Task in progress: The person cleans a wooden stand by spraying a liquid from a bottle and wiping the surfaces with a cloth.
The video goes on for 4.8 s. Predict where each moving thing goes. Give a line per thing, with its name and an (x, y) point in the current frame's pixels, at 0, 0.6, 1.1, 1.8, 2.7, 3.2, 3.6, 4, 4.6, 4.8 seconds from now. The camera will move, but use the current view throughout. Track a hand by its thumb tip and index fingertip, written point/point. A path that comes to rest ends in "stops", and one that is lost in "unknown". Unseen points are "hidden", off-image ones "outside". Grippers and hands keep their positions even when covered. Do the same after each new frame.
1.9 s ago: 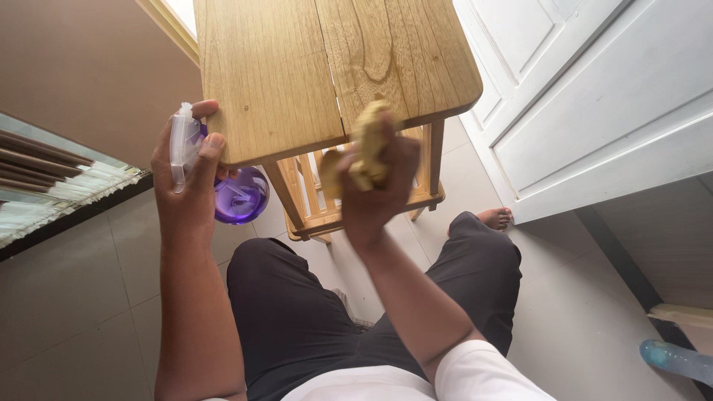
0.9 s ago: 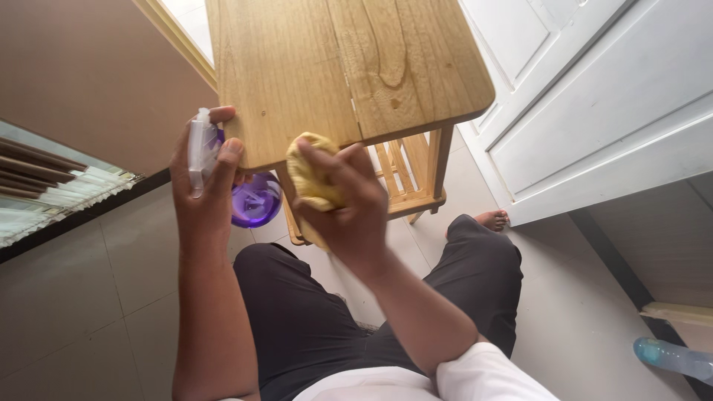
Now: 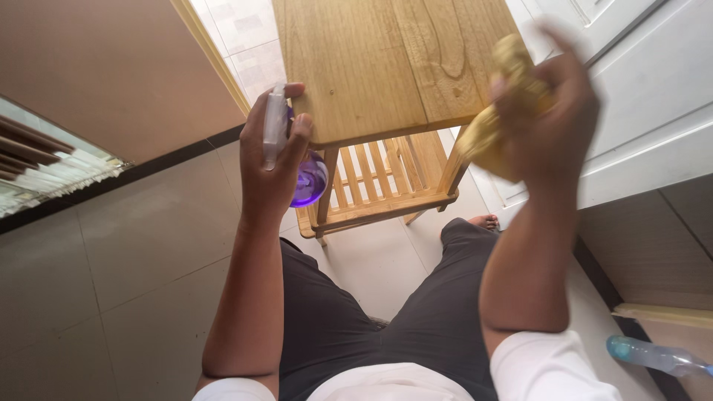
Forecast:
yellow cloth: (504, 111) (402, 86) (365, 43) (376, 12) (448, 132) (495, 58) (398, 114) (487, 9) (425, 66) (510, 30)
right hand: (501, 83)/(526, 48) (374, 91)/(371, 52) (359, 35)/(378, 24) (369, 18)/(380, 5) (432, 133)/(440, 115) (496, 64)/(513, 54) (395, 128)/(402, 101) (465, 14)/outside (406, 86)/(417, 50) (498, 11)/(506, 7)

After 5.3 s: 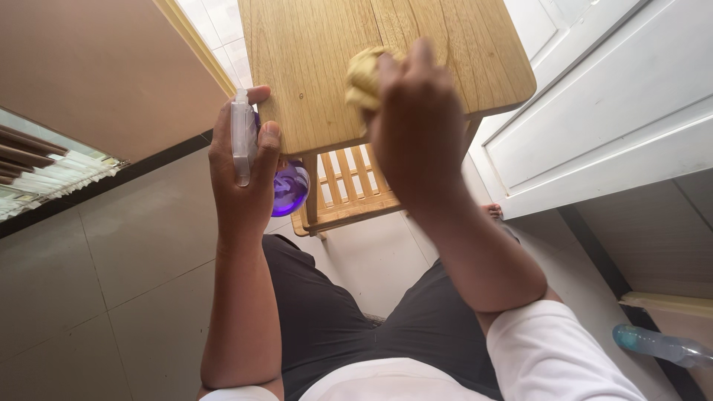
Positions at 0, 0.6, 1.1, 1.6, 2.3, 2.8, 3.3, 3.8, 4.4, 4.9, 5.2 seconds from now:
purple spray bottle: (274, 169) (272, 173) (272, 174) (273, 174) (273, 175) (268, 182) (268, 180) (278, 180) (276, 184) (242, 246) (216, 264)
yellow cloth: (370, 78) (459, 36) (309, 111) (427, 43) (340, 52) (281, 57) hidden hidden (250, 75) (337, 64) (365, 198)
left hand: (273, 128)/(267, 96) (271, 129)/(266, 97) (270, 128)/(264, 97) (273, 129)/(265, 95) (272, 128)/(263, 95) (273, 137)/(267, 106) (272, 137)/(268, 109) (276, 134)/(271, 105) (288, 139)/(260, 103) (245, 212)/(220, 173) (212, 222)/(183, 184)
right hand: (362, 102)/(389, 70) (464, 18)/(484, 7) (312, 110)/(319, 77) (414, 25)/(442, 27) (343, 14)/(368, 5) (253, 36)/(285, 27) (248, 27)/(266, 14) (237, 21)/(260, 13) (262, 77)/(272, 67) (271, 127)/(281, 119) (348, 187)/(353, 157)

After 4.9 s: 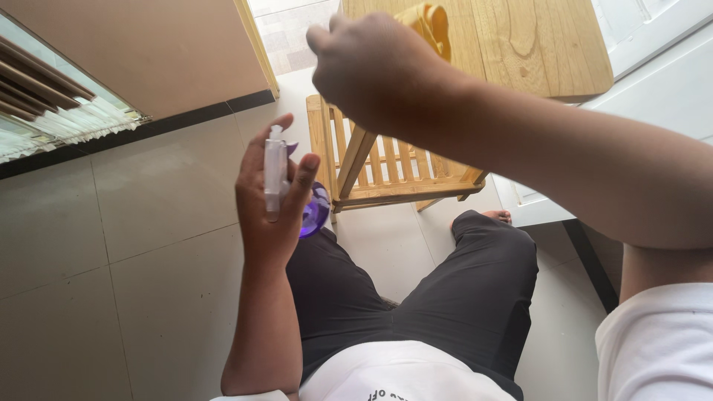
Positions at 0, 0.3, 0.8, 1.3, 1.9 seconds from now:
purple spray bottle: (301, 196) (282, 206) (410, 87) (414, 48) (418, 40)
yellow cloth: (426, 31) (441, 162) (527, 46) (518, 42) (548, 35)
left hand: (316, 160)/(288, 121) (292, 161)/(261, 122) (418, 4)/(392, 30) outside/(428, 6) (402, 85)/outside
right hand: (344, 85)/(356, 78) (429, 147)/(436, 121) (543, 29)/outside (535, 19)/(555, 22) (554, 31)/outside

